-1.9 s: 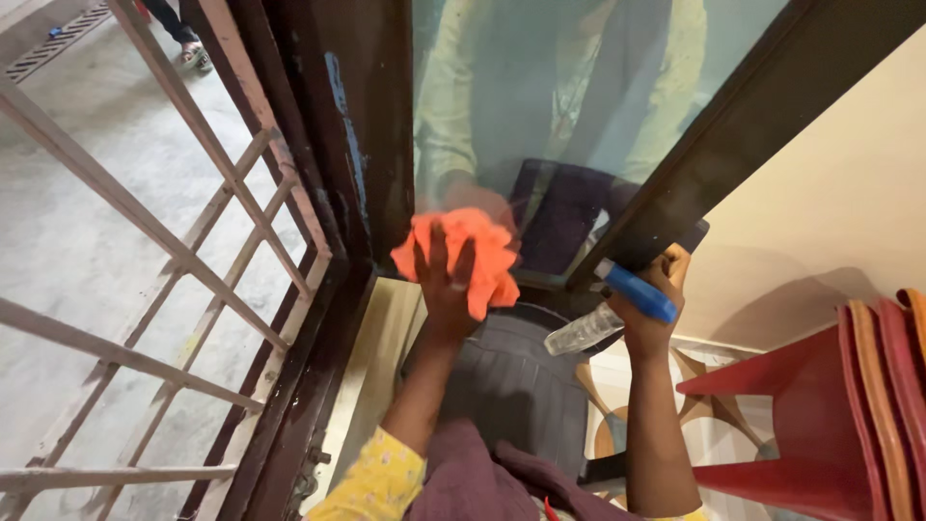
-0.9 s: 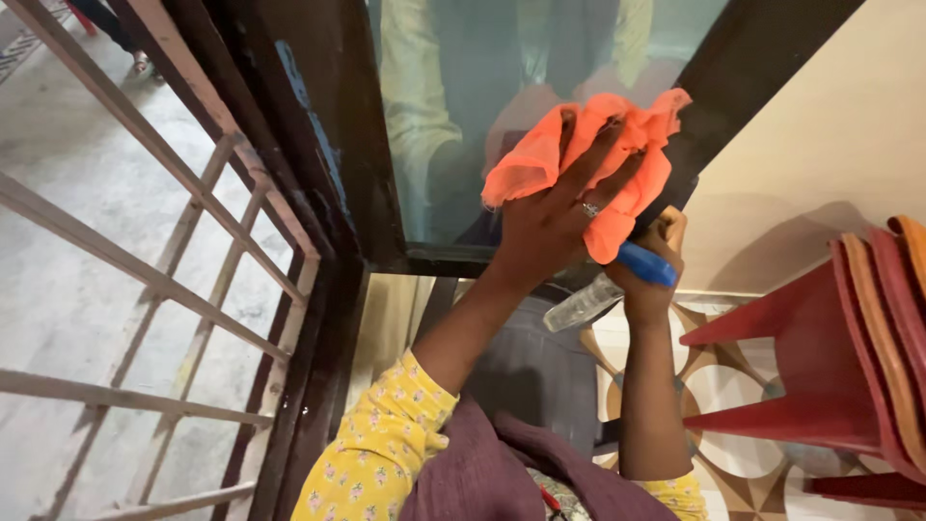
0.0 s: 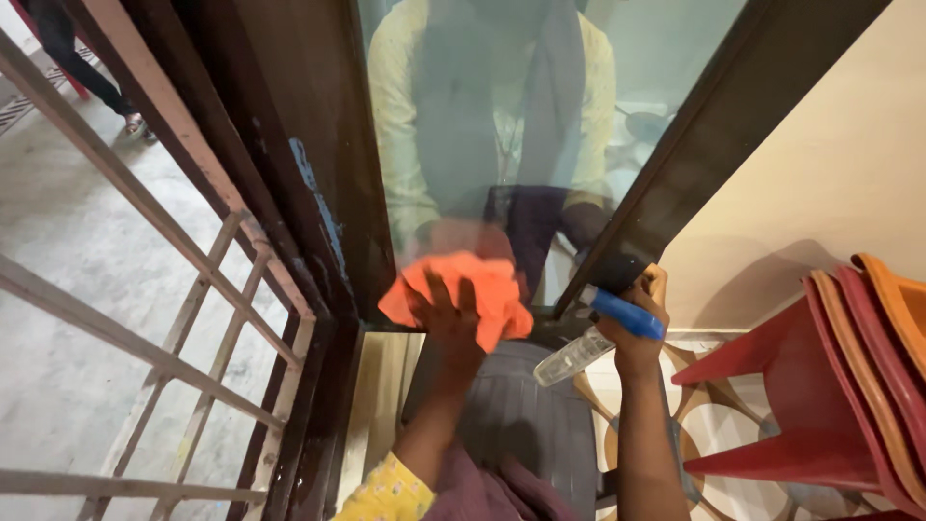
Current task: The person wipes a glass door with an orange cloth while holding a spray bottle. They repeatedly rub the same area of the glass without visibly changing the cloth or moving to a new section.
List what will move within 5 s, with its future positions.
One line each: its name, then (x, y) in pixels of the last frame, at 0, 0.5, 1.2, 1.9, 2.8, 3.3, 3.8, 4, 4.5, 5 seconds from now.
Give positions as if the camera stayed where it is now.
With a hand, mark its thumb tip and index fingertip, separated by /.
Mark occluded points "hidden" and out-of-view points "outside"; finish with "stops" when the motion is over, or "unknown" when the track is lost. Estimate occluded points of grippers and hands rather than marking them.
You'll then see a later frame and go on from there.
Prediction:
orange cloth: (460, 294) (503, 300) (443, 292) (451, 246) (555, 201) (516, 313) (448, 299) (462, 304) (512, 307) (461, 313)
left hand: (499, 292)/(469, 274) (546, 316)/(522, 287) (477, 289)/(456, 270) (484, 263)/(466, 230) (580, 236)/(594, 192) (541, 322)/(546, 298) (474, 304)/(462, 274) (501, 307)/(486, 280) (537, 322)/(544, 297) (499, 319)/(484, 291)

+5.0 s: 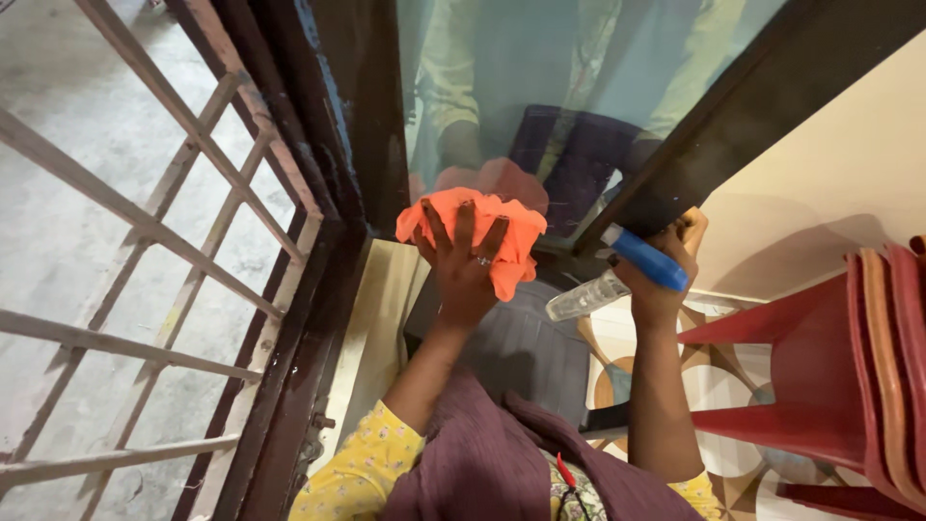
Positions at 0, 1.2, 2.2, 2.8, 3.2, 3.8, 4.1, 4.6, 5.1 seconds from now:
orange cloth: (473, 234) (464, 231) (468, 233) (527, 242) (470, 222) stops
left hand: (512, 249)/(501, 215) (492, 240)/(492, 213) (496, 247)/(500, 218) (547, 262)/(560, 236) (513, 242)/(504, 208) (524, 239)/(515, 204) (522, 238)/(516, 206) (525, 242)/(513, 206) (518, 238)/(509, 210)

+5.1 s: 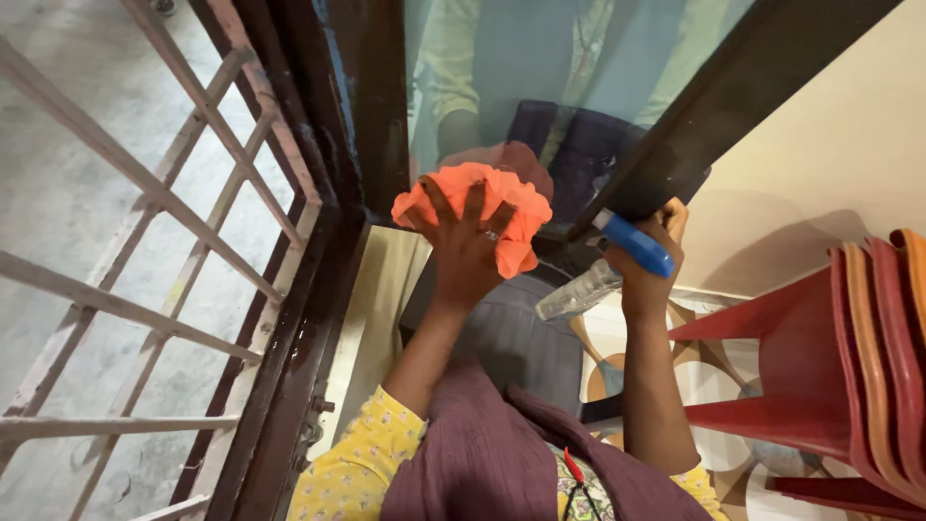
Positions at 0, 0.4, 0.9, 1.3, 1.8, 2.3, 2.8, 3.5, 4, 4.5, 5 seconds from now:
clear spray bottle with blue head: (606, 269) (605, 272) (606, 270) (602, 276) (603, 274) (602, 274) (604, 278) (610, 278) (611, 279) (610, 285) (609, 288)
left hand: (519, 230)/(510, 201) (526, 231)/(516, 198) (522, 227)/(513, 197) (519, 225)/(495, 193) (517, 224)/(491, 196) (513, 226)/(492, 209) (514, 224)/(492, 190) (519, 228)/(501, 191) (522, 232)/(494, 195) (516, 232)/(497, 202) (510, 235)/(496, 212)
right hand: (612, 252)/(624, 246) (606, 251)/(616, 239) (618, 249)/(627, 242) (606, 255)/(614, 245) (609, 255)/(620, 247) (611, 253)/(622, 247) (599, 254)/(617, 253) (608, 266)/(617, 238) (606, 264)/(613, 235) (606, 270)/(615, 239) (593, 274)/(610, 244)

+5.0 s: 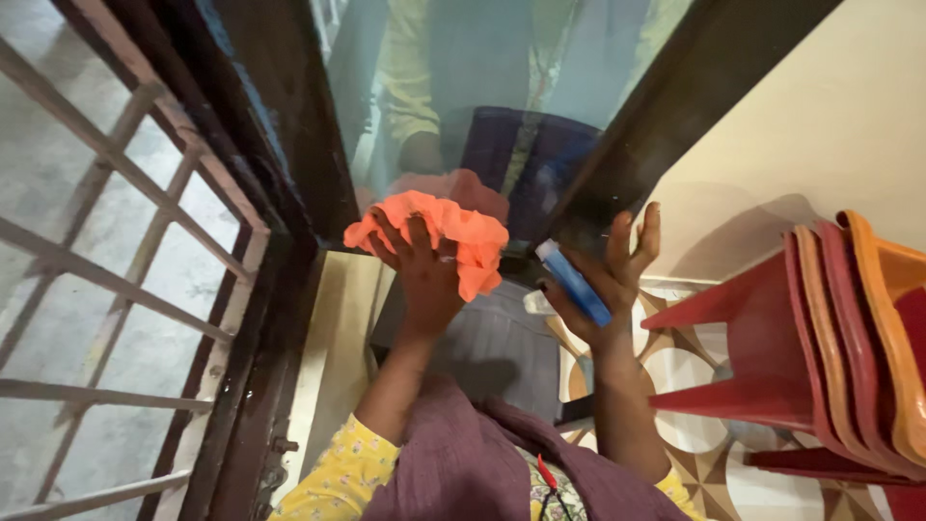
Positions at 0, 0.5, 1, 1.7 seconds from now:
clear spray bottle with blue head: (563, 291) (614, 260) (615, 238) (608, 240)
right hand: (547, 278)/(560, 248) (579, 259)/(588, 208) (587, 245)/(587, 191) (584, 253)/(593, 183)

